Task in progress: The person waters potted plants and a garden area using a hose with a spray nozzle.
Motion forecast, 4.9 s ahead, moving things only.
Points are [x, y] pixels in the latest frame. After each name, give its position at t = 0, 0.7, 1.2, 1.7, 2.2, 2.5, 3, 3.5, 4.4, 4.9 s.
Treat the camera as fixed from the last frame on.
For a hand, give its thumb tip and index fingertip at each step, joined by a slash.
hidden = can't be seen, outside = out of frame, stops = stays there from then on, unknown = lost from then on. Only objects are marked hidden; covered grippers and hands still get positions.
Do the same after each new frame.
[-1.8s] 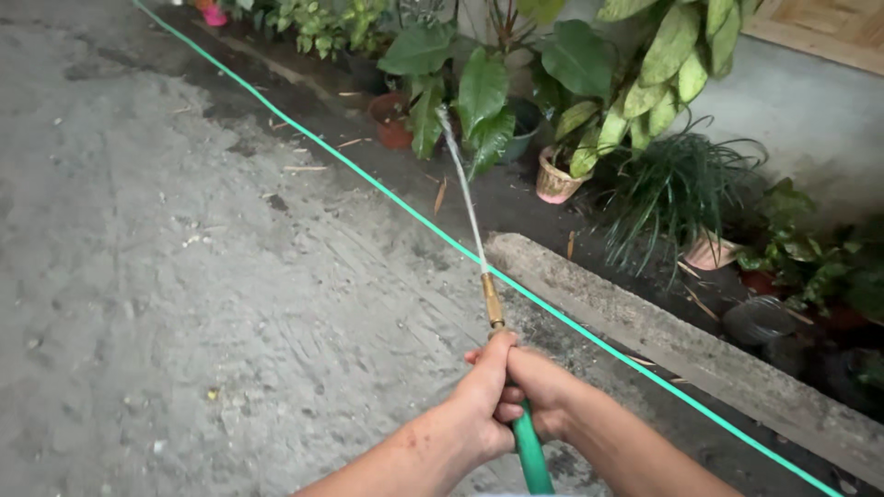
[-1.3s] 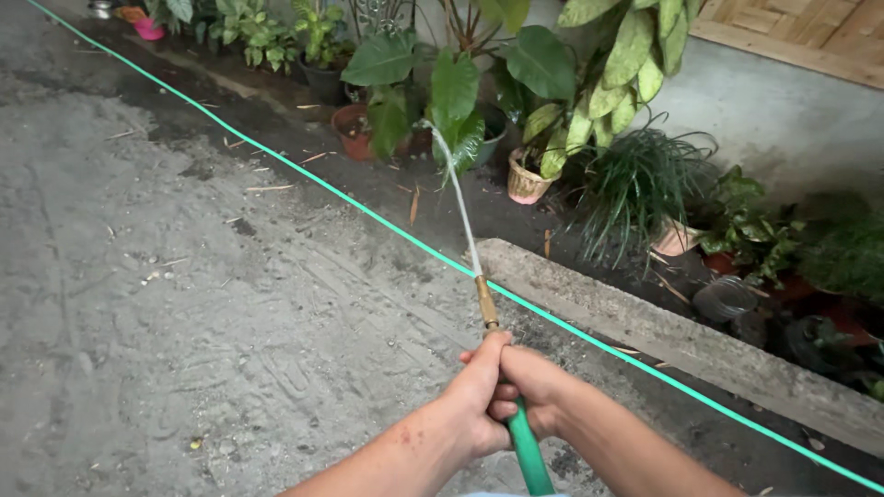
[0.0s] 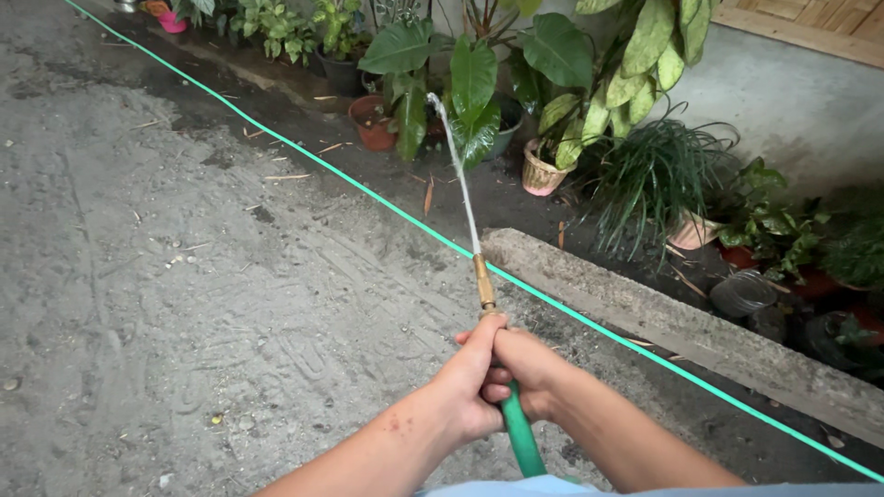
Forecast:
green garden hose with brass spray nozzle: [485, 287] [485, 290] [482, 291] [481, 290] [479, 288] [478, 289] [480, 291] [464, 291] [427, 210] [376, 192]
left hand: [488, 312]/[492, 354] [490, 314]/[498, 351] [490, 315]/[507, 346] [488, 314]/[503, 347] [488, 314]/[495, 350] [487, 315]/[496, 348] [489, 316]/[500, 348] [475, 313]/[477, 353] [410, 251]/[457, 271] [371, 231]/[405, 277]
right hand: [479, 329]/[462, 340] [477, 332]/[459, 344] [474, 333]/[456, 344] [474, 334]/[454, 344] [471, 333]/[452, 342] [470, 333]/[453, 342] [469, 333]/[452, 344] [462, 332]/[446, 345] [418, 247]/[411, 248] [368, 224]/[366, 230]

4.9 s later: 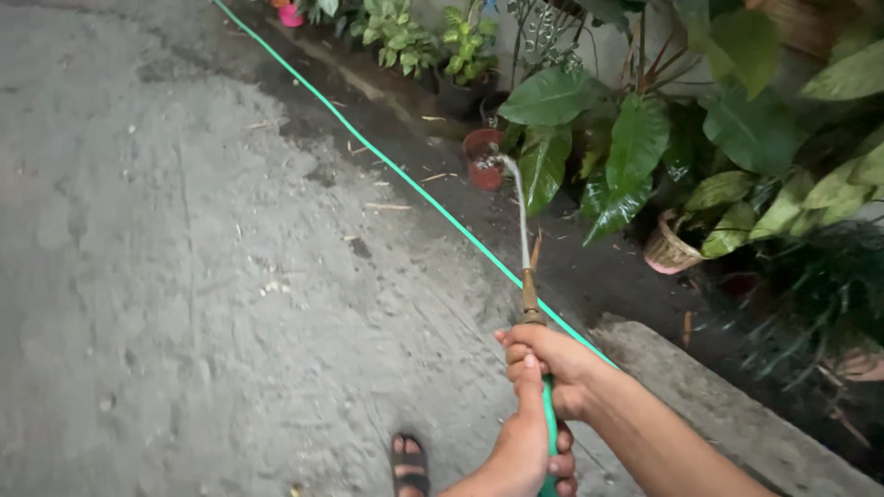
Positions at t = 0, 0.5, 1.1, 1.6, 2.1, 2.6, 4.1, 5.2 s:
green garden hose with brass spray nozzle: [530, 301] [473, 226] [424, 173] [426, 129] [441, 117] [436, 98] [415, 109] [415, 101]
left hand: [521, 361]/[555, 438] [449, 254]/[458, 321] [389, 176]/[383, 229] [399, 129]/[373, 168] [413, 109]/[391, 144] [408, 96]/[381, 123] [383, 106]/[389, 154] outside
right hand: [510, 337]/[503, 338] [454, 255]/[452, 256] [413, 198]/[422, 204] [416, 156]/[419, 158] [429, 137]/[429, 141] [427, 117]/[426, 120] [418, 129]/[395, 132] [410, 110]/[392, 115]

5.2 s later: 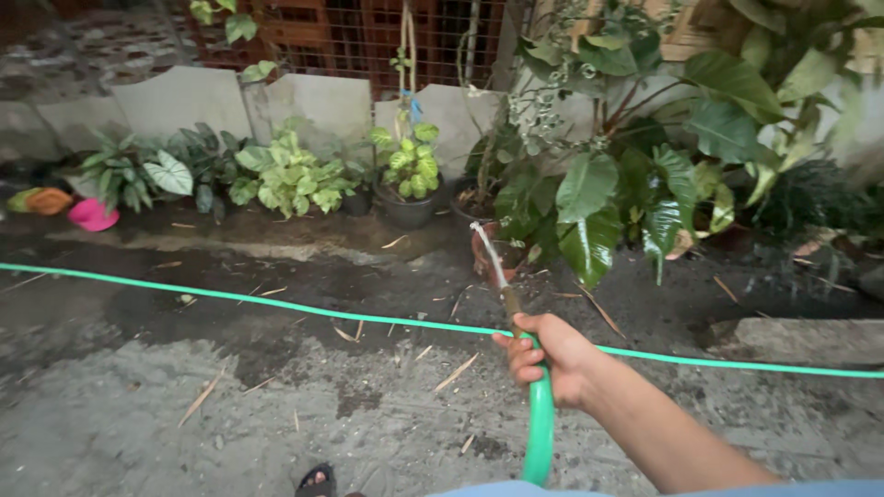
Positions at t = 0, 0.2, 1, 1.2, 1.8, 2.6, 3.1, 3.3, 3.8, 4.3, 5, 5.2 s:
green garden hose with brass spray nozzle: [512, 304] [514, 304] [525, 295] [529, 291] [518, 300] [511, 303] [504, 304] [505, 303] [513, 299] [511, 299] [461, 295] [453, 292]
left hand: [342, 128]/[354, 150] [322, 115]/[330, 140] [544, 304]/[536, 351] [543, 302]/[536, 355] [539, 323]/[538, 367] [532, 322]/[533, 372] [525, 321]/[534, 371] [523, 318]/[526, 369] [532, 316]/[538, 365] [530, 310]/[537, 363] [485, 304]/[494, 354] [473, 305]/[486, 354]
right hand: [516, 318]/[499, 338] [518, 317]/[500, 335] [525, 309]/[511, 335] [525, 306]/[510, 335] [516, 317]/[503, 346] [507, 318]/[499, 343] [501, 320]/[490, 345] [499, 318]/[487, 346] [515, 314]/[506, 335] [513, 314]/[505, 338] [462, 310]/[451, 342] [456, 310]/[446, 342]

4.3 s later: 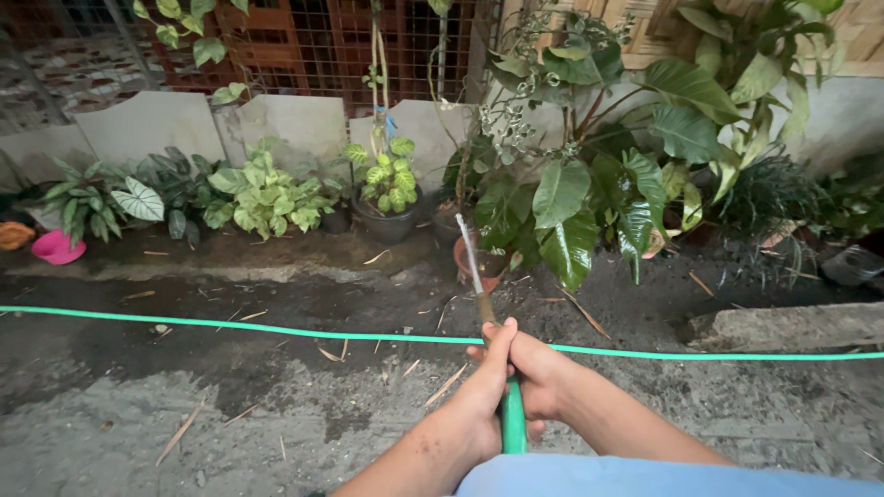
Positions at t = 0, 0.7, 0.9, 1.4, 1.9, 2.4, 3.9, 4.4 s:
green garden hose with brass spray nozzle: [486, 309] [437, 309] [428, 307] [417, 311] [420, 310] [422, 310] [427, 316] [435, 312]
left hand: [506, 320]/[517, 372] [460, 317]/[474, 367] [449, 319]/[465, 367] [438, 322]/[459, 370] [441, 322]/[459, 371] [442, 323]/[462, 371] [443, 330]/[465, 385] [451, 325]/[466, 379]
right hand: [490, 324]/[483, 349] [439, 325]/[429, 358] [433, 325]/[424, 358] [419, 328]/[414, 362] [425, 329]/[418, 360] [426, 327]/[419, 359] [427, 338]/[422, 371] [437, 333]/[430, 356]

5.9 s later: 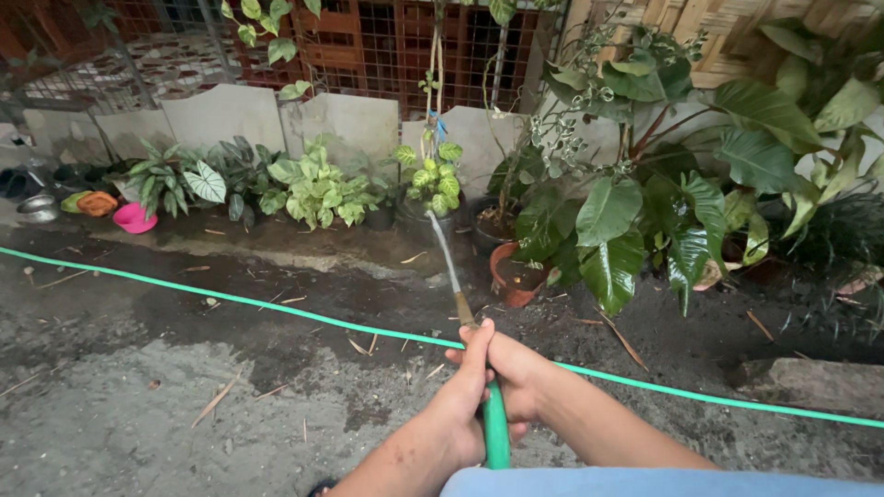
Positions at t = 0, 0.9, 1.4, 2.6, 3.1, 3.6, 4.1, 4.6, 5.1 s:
green garden hose with brass spray nozzle: [464, 309] [442, 308] [441, 309] [442, 308] [442, 309] [435, 313] [420, 312] stops
left hand: [481, 322]/[489, 378] [465, 323]/[477, 380] [466, 325]/[482, 384] [465, 324]/[478, 382] [465, 324]/[480, 382] [460, 326]/[480, 382] [449, 328]/[477, 381] [445, 328]/[469, 383] [444, 326]/[468, 383]
right hand: [462, 328]/[453, 359] [443, 331]/[434, 364] [444, 332]/[434, 366] [444, 333]/[433, 365] [443, 334]/[434, 367] [438, 334]/[428, 369] [424, 334]/[417, 372] stops

